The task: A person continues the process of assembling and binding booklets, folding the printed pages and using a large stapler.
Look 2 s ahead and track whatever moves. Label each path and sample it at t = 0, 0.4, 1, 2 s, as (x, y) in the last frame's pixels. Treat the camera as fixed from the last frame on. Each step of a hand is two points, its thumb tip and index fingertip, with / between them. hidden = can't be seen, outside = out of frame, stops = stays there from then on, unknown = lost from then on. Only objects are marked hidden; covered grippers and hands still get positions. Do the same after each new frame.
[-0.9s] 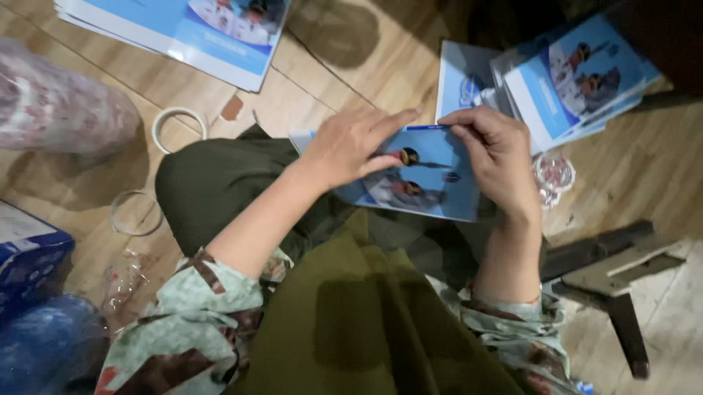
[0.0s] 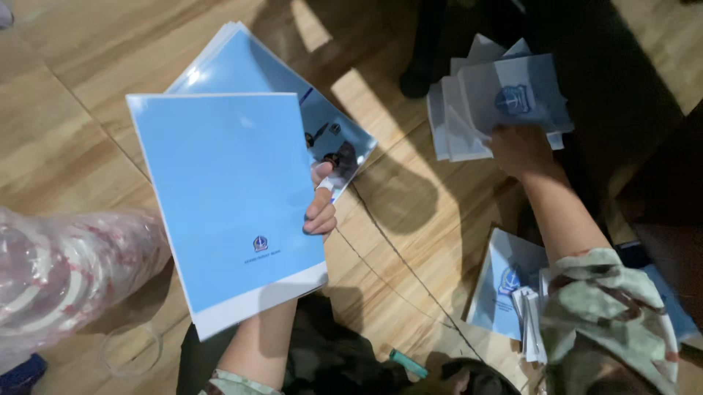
blue booklet cover with portraits of two officials: (225, 203) (313, 205) (378, 208) (439, 253)
bundle of light blue printed pages with crest: (514, 97) (442, 175) (603, 233) hidden
left hand: (302, 184)/(331, 166) (322, 199)/(342, 206) (323, 187)/(327, 179) (381, 233)/(380, 215)
right hand: (488, 148)/(495, 151) (443, 177)/(496, 145) (654, 275)/(685, 246) (518, 274)/(508, 255)

